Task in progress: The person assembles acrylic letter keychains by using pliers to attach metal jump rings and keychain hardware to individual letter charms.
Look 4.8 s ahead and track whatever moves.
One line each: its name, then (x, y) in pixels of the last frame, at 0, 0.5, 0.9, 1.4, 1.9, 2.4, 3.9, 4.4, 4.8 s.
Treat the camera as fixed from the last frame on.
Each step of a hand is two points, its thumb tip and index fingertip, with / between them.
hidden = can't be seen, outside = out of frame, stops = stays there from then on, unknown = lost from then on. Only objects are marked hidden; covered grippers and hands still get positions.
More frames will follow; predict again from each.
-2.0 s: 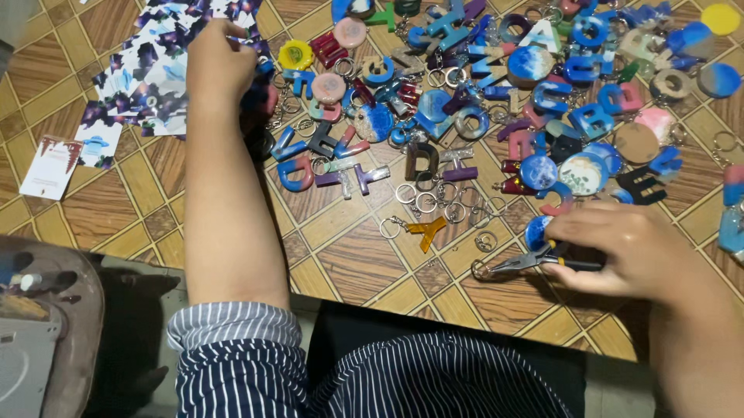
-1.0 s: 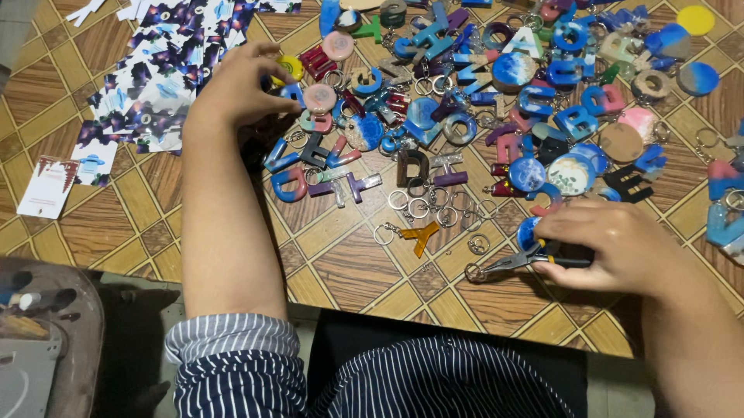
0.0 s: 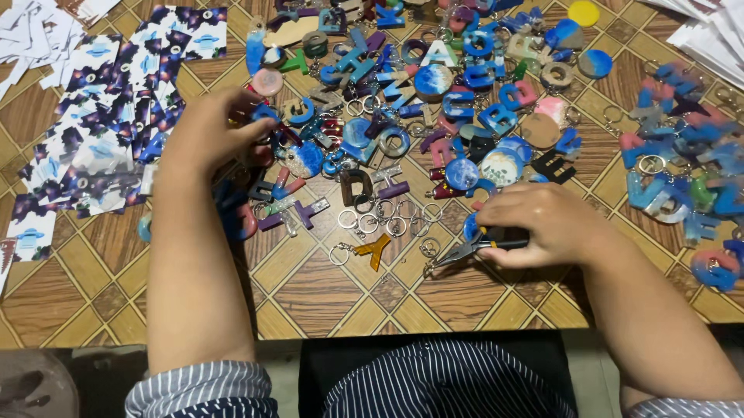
black-handled needle-nose pliers: (471, 247) (478, 237) (482, 218) (485, 208) (483, 220) (473, 258) (453, 263) stops
metal key ring with chain: (430, 268) (434, 259) (436, 233) (430, 226) (412, 209) (378, 197) (371, 206) (374, 206) (392, 212)
translucent gray-teal rounded letter charm: hidden hidden hidden hidden hidden (519, 143) (472, 131) (493, 104) (471, 111)
left hand: (274, 124)/(260, 107) (417, 185)/(426, 167) (436, 238)/(453, 210) (437, 222)/(451, 188) (416, 196)/(419, 169) (369, 184)/(368, 167) (370, 177)/(371, 165) (373, 179)/(374, 168) (392, 197)/(397, 183)
right hand: (483, 253)/(476, 228) (487, 240)/(475, 213) (492, 228)/(486, 201) (495, 218)/(491, 191) (503, 226)/(492, 202) (470, 267)/(490, 243) (481, 138)/(477, 125) (497, 116)/(508, 98) (477, 118)/(485, 94)

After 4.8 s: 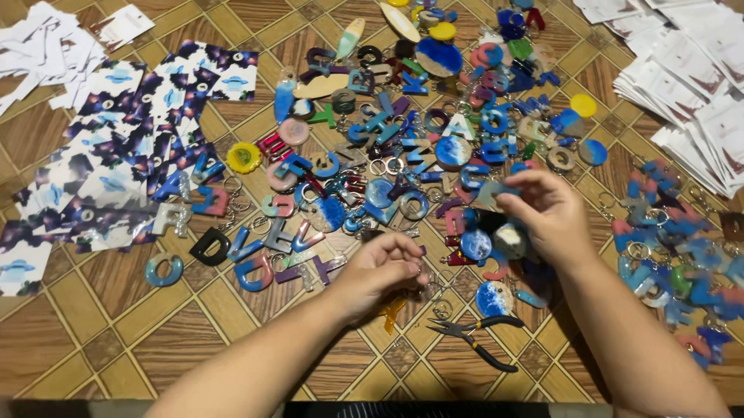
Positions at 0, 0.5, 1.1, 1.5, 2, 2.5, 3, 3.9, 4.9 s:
metal key ring with chain: (416, 284) (437, 327) hidden hidden hidden hidden hidden hidden (391, 282)
translucent gray-teal rounded letter charm: (493, 194) (430, 227) (354, 214) (287, 201) stops
dark teal and clear letter charm: hidden hidden hidden hidden hidden (367, 184) (369, 186) (371, 186) (405, 222)
left hand: (419, 270)/(422, 255) (437, 322)/(447, 299) (446, 343)/(454, 324) (437, 329)/(445, 316) (433, 317)/(439, 299) (435, 319)/(440, 302) (436, 319)/(443, 304) (439, 318)/(446, 302) (388, 279)/(410, 207)
right hand: (498, 201)/(507, 180) (449, 211)/(439, 208) (365, 200)/(355, 197) (374, 157)/(351, 147) (391, 201)/(344, 184) (371, 202)/(362, 189) (376, 197)/(366, 168) (382, 188)/(383, 175) (421, 255)/(420, 219)

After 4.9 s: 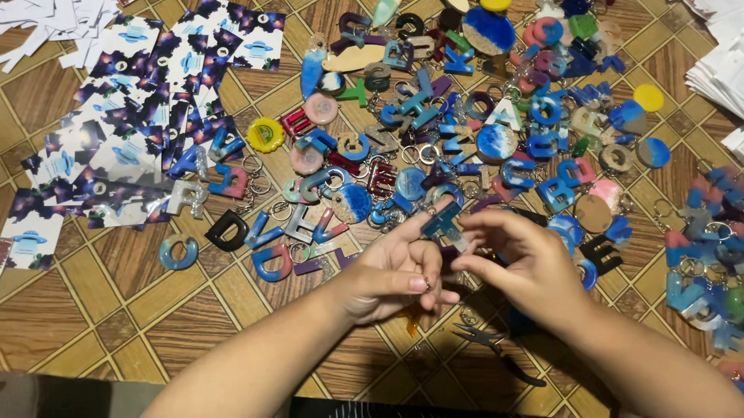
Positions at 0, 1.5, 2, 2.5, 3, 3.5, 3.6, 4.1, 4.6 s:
metal key ring with chain: (425, 290) (424, 332) (412, 384) (344, 377) hidden hidden hidden (453, 364) hidden
dark teal and clear letter charm: (444, 224) (497, 266) (531, 256) (547, 255) (547, 262) (539, 267) (538, 269) (532, 298) (522, 290)
left hand: (424, 289)/(450, 206) (434, 331)/(427, 265) (411, 382)/(404, 335) (339, 373)/(342, 328) (393, 365)/(396, 335) (405, 369)/(410, 344) (407, 368)/(412, 344) (474, 334)/(479, 324) (529, 280)/(500, 239)
right hand: (459, 262)/(461, 221) (498, 293)/(496, 233) (528, 275)/(537, 234) (543, 274)/(553, 233) (541, 280)/(551, 238) (533, 286)/(541, 242) (529, 290)/(538, 244) (519, 325)/(548, 264) (509, 315)/(548, 251)

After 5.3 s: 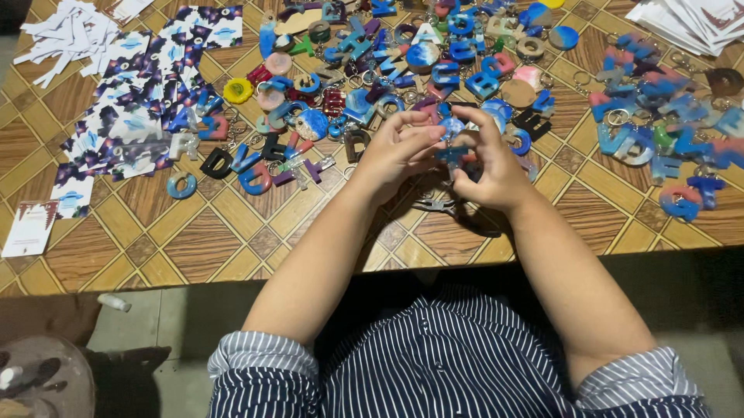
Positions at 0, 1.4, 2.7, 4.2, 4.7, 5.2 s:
black-handled needle-nose pliers: (449, 208) (449, 208) (449, 208) (483, 110) (460, 127) (461, 131)
metal key ring with chain: hidden hidden (415, 154) (405, 142) (409, 145) (411, 147)
dark teal and clear letter charm: (453, 151) (446, 151) (444, 134) (404, 125) hidden hidden
left hand: (441, 133)/(426, 116) (432, 142)/(435, 118) (425, 131)/(425, 124) (412, 120)/(410, 111) (416, 124)/(415, 118) (418, 126)/(418, 119)
right hand: (452, 174)/(453, 106) (454, 168)/(459, 109) (459, 159)/(462, 142) (489, 129)/(490, 102) (467, 140)/(467, 118) (468, 142)/(469, 120)

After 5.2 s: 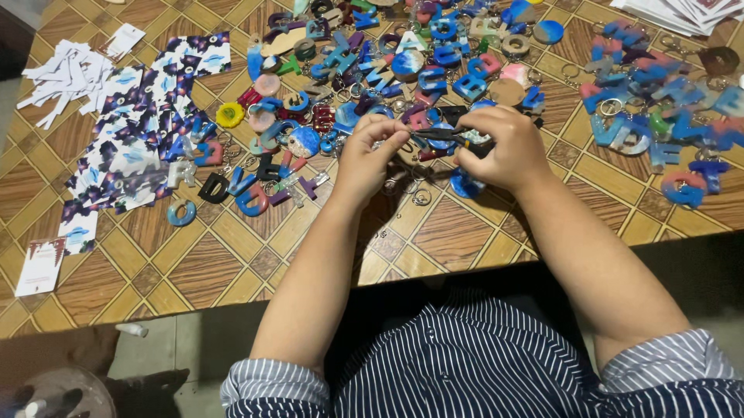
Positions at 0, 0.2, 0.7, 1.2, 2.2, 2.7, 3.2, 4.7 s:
metal key ring with chain: (402, 157) (403, 158) (411, 157) (410, 161) (408, 163) (410, 162) (410, 164) (417, 169)

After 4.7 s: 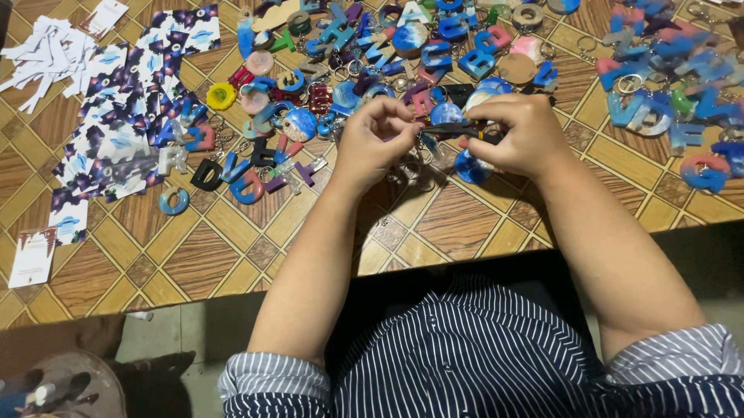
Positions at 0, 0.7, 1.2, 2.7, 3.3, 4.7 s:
left hand: (419, 127)/(410, 115) (416, 122)/(410, 114) (416, 125)/(410, 116) (420, 137)/(415, 135) (412, 124)/(410, 118) (414, 126)/(418, 124)
right hand: (470, 135)/(463, 120) (465, 140)/(460, 125) (470, 139)/(463, 122) (465, 129)/(484, 118) (479, 134)/(479, 111) (479, 135)/(476, 118)

